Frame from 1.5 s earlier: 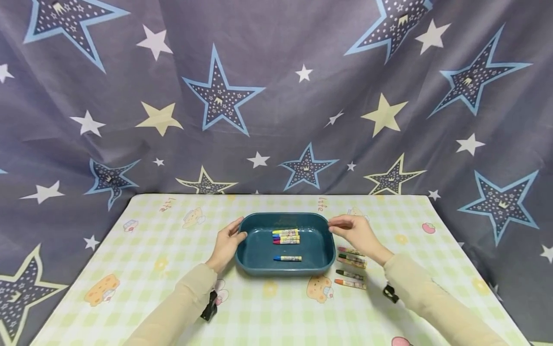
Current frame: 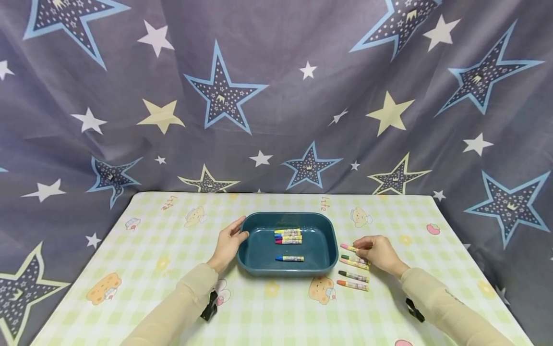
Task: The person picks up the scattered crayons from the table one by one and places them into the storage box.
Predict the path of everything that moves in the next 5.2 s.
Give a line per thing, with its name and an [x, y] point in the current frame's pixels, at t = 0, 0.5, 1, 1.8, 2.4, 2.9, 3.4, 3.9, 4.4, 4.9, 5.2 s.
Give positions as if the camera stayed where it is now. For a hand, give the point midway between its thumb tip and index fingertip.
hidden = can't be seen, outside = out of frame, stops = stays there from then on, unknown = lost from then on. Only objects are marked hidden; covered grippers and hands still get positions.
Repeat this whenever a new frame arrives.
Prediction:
pink crayon: [353, 248] [355, 239] [340, 223] [294, 232] [290, 243] stops
right hand: [347, 247] [349, 239] [336, 222] [290, 232] [285, 241] [281, 241] [281, 236] [295, 226] [339, 233] [347, 253] [347, 252]

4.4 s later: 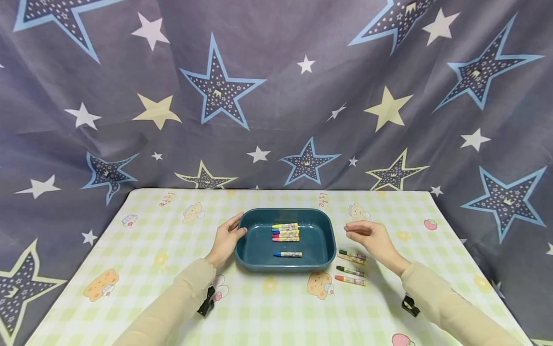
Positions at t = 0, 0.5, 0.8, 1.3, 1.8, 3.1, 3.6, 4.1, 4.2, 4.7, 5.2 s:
green crayon: [352, 254] [352, 254] [352, 253] [352, 254] [351, 252] [353, 220] [308, 225] [289, 232] [288, 234] [287, 244] [288, 250]
right hand: [337, 229] [345, 249] [345, 248] [343, 248] [345, 248] [347, 219] [303, 222] [281, 230] [280, 232] [279, 238] [278, 231]

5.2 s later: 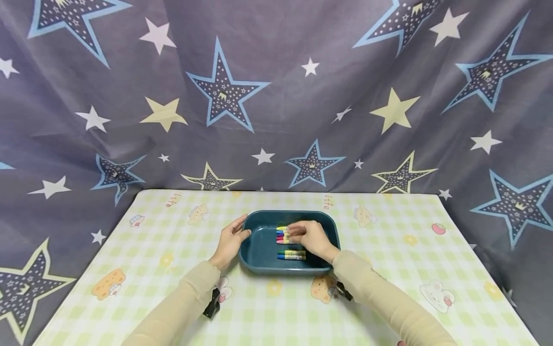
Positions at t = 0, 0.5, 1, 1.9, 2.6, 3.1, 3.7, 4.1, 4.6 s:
peach crayon: [356, 263] [356, 263] [356, 263] [355, 259] [359, 242] [333, 225] [292, 235] [290, 246] [291, 247]
right hand: [282, 233] [314, 228] [348, 247] [348, 257] [354, 241] [328, 225] [287, 235] [284, 244] [285, 243]

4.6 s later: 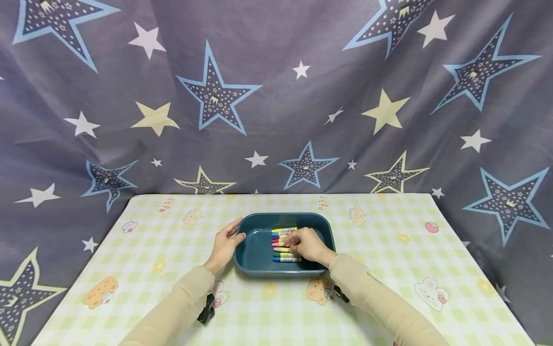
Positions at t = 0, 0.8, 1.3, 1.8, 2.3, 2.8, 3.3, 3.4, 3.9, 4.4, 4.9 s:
dark olive crayon: [351, 276] [351, 276] [351, 276] [351, 276] [349, 277] [350, 274] [350, 270] [349, 269] [352, 247] [321, 235] [290, 245]
right hand: [280, 246] [281, 229] [314, 229] [343, 262] [341, 270] [342, 270] [342, 268] [343, 266] [345, 246] [314, 235] [282, 243]

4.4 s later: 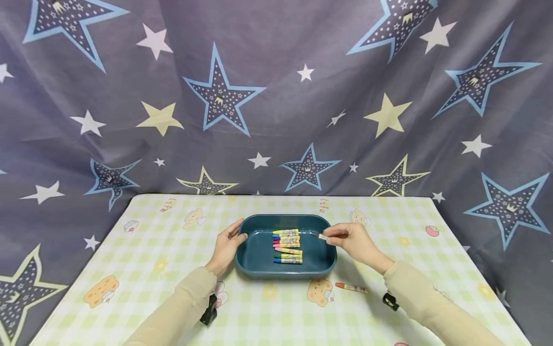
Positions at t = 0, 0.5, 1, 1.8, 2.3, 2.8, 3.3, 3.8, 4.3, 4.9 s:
dark olive crayon: [323, 236] [291, 246] [288, 247] [286, 256] stops
orange crayon: [351, 287] [351, 287] [351, 287] [351, 287] [351, 287] [351, 287] [351, 287] [351, 285] [343, 285] [303, 239]
right hand: [316, 236] [284, 244] [281, 244] [277, 249] [277, 242] [313, 235] [339, 278] [340, 283] [336, 282] [294, 239]

